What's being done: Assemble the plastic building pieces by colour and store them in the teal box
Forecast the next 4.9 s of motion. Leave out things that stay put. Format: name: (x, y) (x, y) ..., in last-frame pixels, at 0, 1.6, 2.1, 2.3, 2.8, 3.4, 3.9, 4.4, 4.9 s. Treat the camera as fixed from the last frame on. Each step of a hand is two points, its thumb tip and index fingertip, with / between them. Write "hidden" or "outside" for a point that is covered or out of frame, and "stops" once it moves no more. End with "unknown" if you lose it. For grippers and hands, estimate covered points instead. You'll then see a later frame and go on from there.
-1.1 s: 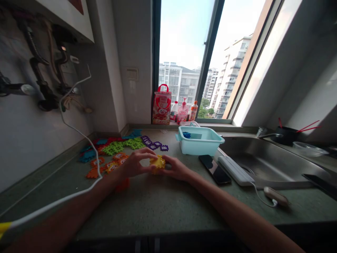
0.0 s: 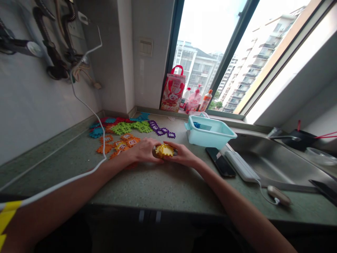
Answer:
stack of yellow building pieces: (165, 150) (201, 116) hidden hidden hidden hidden (197, 128) stops
single yellow building piece: hidden (118, 146) (118, 146) (118, 146) (118, 146) (116, 143) (112, 132) (162, 146) (203, 122)
right hand: (164, 159)/(162, 143) (198, 122)/(199, 112) unknown

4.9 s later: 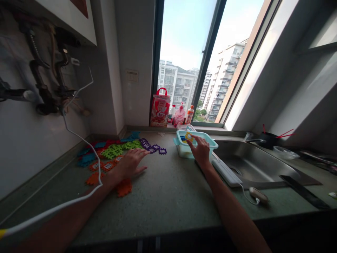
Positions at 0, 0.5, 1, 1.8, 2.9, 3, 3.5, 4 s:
pile of orange building pieces: (108, 171) (108, 171) (108, 171) (108, 171) (151, 179) (158, 177) (149, 171) (150, 171)
left hand: (146, 166)/(150, 153) (132, 156)/(130, 154) (126, 150)/(122, 149) (148, 166)/(143, 155) (149, 194)/(153, 166) (153, 192)/(157, 165) (132, 168)/(141, 157) (132, 171)/(135, 164)
right hand: (187, 141)/(189, 137) (188, 143)/(188, 144) (168, 161)/(163, 153) (163, 166)/(162, 155) (158, 183)/(154, 165) (159, 181)/(154, 166) (160, 175)/(158, 173) (167, 174)/(161, 167)

